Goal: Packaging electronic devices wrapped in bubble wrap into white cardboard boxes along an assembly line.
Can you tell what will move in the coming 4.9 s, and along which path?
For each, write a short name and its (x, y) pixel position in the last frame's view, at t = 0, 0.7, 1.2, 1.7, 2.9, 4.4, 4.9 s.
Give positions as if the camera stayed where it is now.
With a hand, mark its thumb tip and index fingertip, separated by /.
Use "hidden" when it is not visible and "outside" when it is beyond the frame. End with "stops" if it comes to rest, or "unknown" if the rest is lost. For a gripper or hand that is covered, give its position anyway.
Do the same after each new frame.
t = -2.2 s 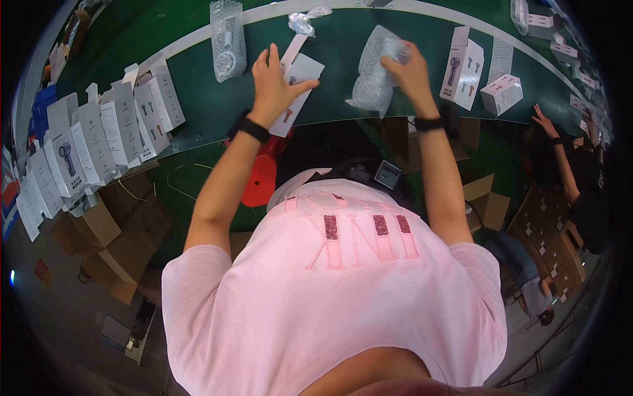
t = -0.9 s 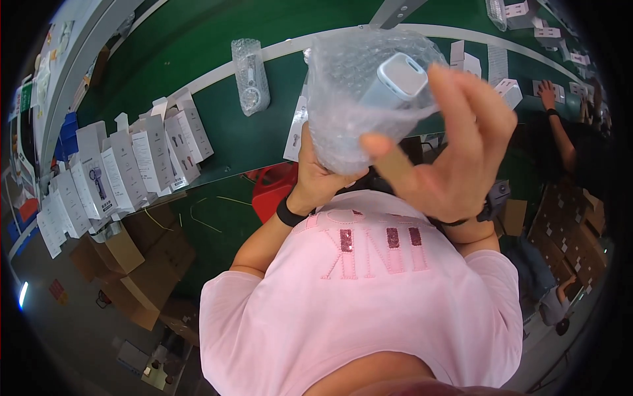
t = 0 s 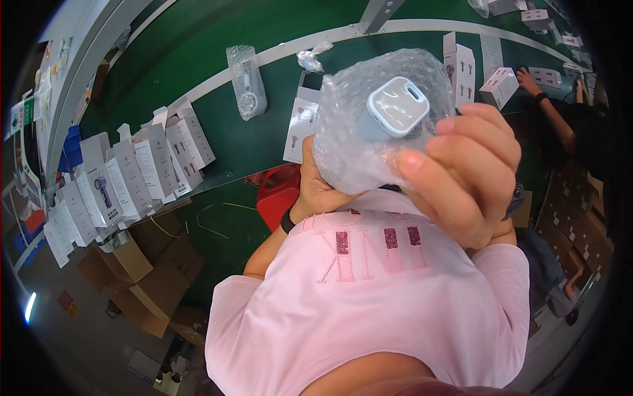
bubble-wrapped handheld fan: (378, 121) (389, 141) (379, 140) (418, 128) (352, 54) hidden hidden
white product box: (302, 127) (302, 127) (302, 127) (302, 127) (320, 157) (307, 195) (373, 218)
left hand: (371, 190)/(338, 133) (375, 193)/(339, 137) (301, 135)/(327, 94) (375, 183)/(372, 132) (311, 80)/(338, 77) (299, 87)/(354, 102) (370, 163)/(391, 135)
right hand: (392, 151)/(403, 154) (404, 166)/(430, 103) (379, 239)/(405, 70) (431, 156)/(391, 34) outside (333, 143)/(335, 140) (382, 215)/(373, 192)

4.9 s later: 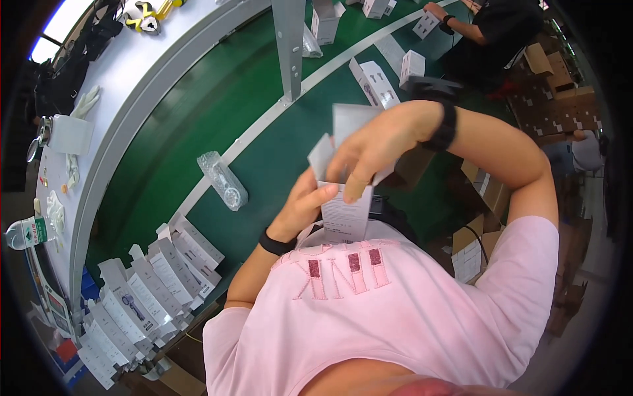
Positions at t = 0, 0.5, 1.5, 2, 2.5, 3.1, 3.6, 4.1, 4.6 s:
white product box: (346, 203) (366, 182) (437, 55) (415, 41) (411, 38) hidden hidden hidden hidden
white product box: hidden hidden (315, 23) (300, 31) (352, 124) stops
white product box: (324, 22) (324, 22) (324, 22) (324, 22) (375, 39) (364, 71) stops
white product box: hidden hidden outside outside outside outside (355, 17) (350, 93) (350, 93)
bubble-wrapped handheld fan: hidden hidden (296, 35) (296, 35) (296, 35) (257, 79) (234, 138) (307, 127) (247, 185)
left hand: (330, 177)/(340, 156) (365, 192)/(352, 154) (353, 52)/(299, 44) (317, 43)/(277, 40) (332, 116)/(303, 114) (259, 70)/(239, 61) (197, 150)/(204, 145) (266, 136)/(277, 123) (211, 208)/(210, 186)
right hand: (353, 199)/(344, 195) (370, 146)/(354, 127) (448, 47)/(448, 42) (407, 28)/(417, 15) (376, 27)/(373, 17) (358, 52)/(351, 38) (370, 31)/(374, 22) (364, 88)/(357, 73) (285, 170)/(258, 142)

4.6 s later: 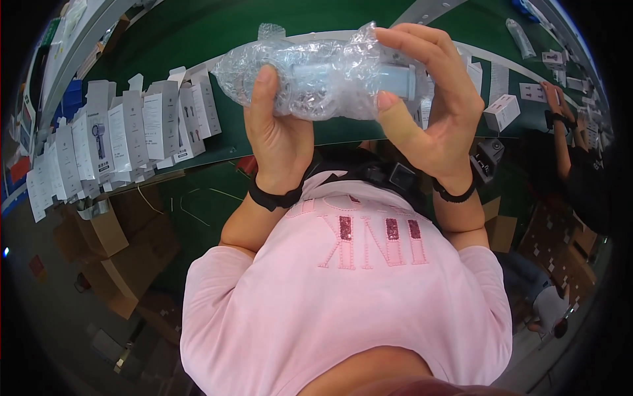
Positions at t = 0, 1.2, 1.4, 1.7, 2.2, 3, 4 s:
bubble-wrapped handheld fan: (321, 77) (307, 57) (295, 64) (236, 55) (206, 78) outside hidden
bubble-wrapped handheld fan: (520, 39) (520, 39) (520, 39) (520, 39) hidden hidden (500, 31)
left hand: (259, 72)/(272, 49) (250, 85)/(267, 51) (257, 121)/(272, 74) (238, 165)/(255, 108) (199, 124)/(217, 96) (287, 149)/(284, 137) (386, 133)/(381, 123)
right hand: (385, 96)/(384, 46) (370, 61)/(366, 32) (323, 73)/(316, 38) (231, 136)/(226, 78) (237, 49)/(238, 18) outside (501, 33)/(499, 21)

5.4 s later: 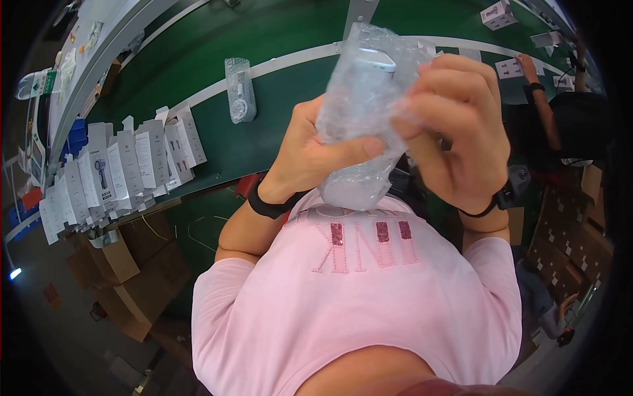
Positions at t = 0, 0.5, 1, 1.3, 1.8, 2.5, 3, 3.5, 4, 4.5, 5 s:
white product box: (414, 79) (414, 79) (407, 79) (378, 87) (300, 104) (362, 130) (323, 150) (244, 161) (285, 132) (360, 160) (346, 155)
bubble-wrapped handheld fan: (363, 114) (413, 161) (441, 154) (445, 149) (433, 153) (435, 59) (340, 113) (233, 141) hidden hidden hidden
small plastic accessory bag: hidden hidden hidden hidden hidden (354, 64) (341, 68) (332, 70) (245, 63) hidden hidden
left hand: (377, 151)/(379, 107) (418, 138)/(405, 137) (416, 84)/(377, 45) (373, 80)/(348, 55) (329, 98)/(302, 85) (356, 85)/(347, 110) (289, 113)/(309, 105) (215, 146)/(230, 130) (253, 96)/(280, 90) (354, 94)/(380, 107) (343, 156)/(336, 91)
right hand: (405, 111)/(416, 94) (460, 121)/(440, 99) (459, 117)/(449, 108) (469, 119)/(449, 101) (447, 112)/(425, 101) (502, 35)/(487, 12) (316, 100)/(298, 80) (341, 62)/(350, 52) (303, 44)/(292, 27) (371, 153)/(353, 156) (386, 121)/(393, 78)

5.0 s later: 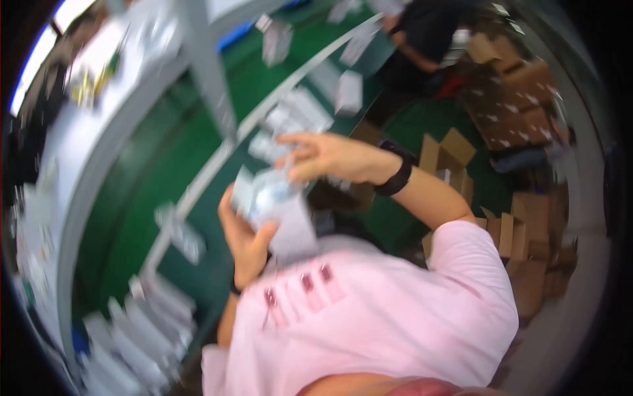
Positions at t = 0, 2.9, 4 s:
white product box: (276, 42) (295, 53) (262, 208)
left hand: (281, 222)/(245, 181) (250, 355)/(146, 335) (245, 216)/(258, 204)
right hand: (290, 176)/(275, 142) (312, 53)/(310, 45) (251, 174)/(248, 176)

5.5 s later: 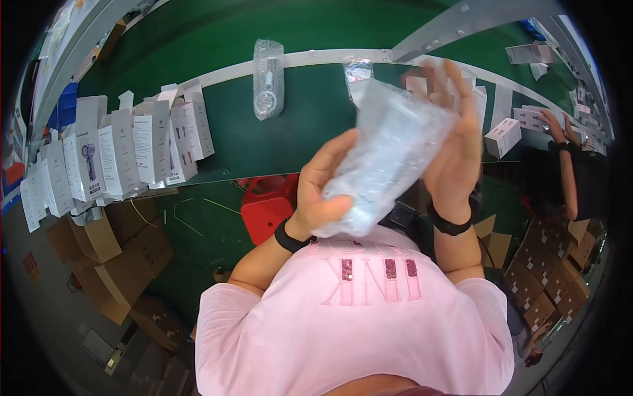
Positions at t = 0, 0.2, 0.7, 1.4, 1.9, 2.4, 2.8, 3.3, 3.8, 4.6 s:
white product box: hidden (381, 123) (371, 144) (386, 194) (389, 199) (363, 227) (299, 201) (293, 192) (333, 244) (390, 241)
bubble-wrapped handheld fan: (386, 158) (416, 177) (467, 155) (470, 197) (497, 175) (374, 167) (301, 170) (299, 139) hidden hidden
small plastic accessory bag: (358, 72) (358, 72) (358, 72) (358, 72) (358, 72) (358, 72) (358, 72) (381, 44) (366, 173) hidden
left hand: (348, 204)/(358, 135) (400, 195)/(394, 144) (339, 120)/(344, 124) (343, 162)/(361, 142) (337, 181)/(350, 131) (320, 165)/(352, 134) (267, 174)/(284, 154) (253, 144)/(291, 125) (326, 162)/(380, 163) (390, 230)/(408, 180)
right hand: (454, 132)/(424, 93) (444, 136)/(430, 115) (458, 168)/(491, 98) (444, 211)/(511, 143) (586, 153)/(566, 126) (379, 134)/(361, 105) (358, 100)/(357, 87) (388, 39)/(383, 32) (381, 194)/(378, 186) (431, 208)/(419, 159)

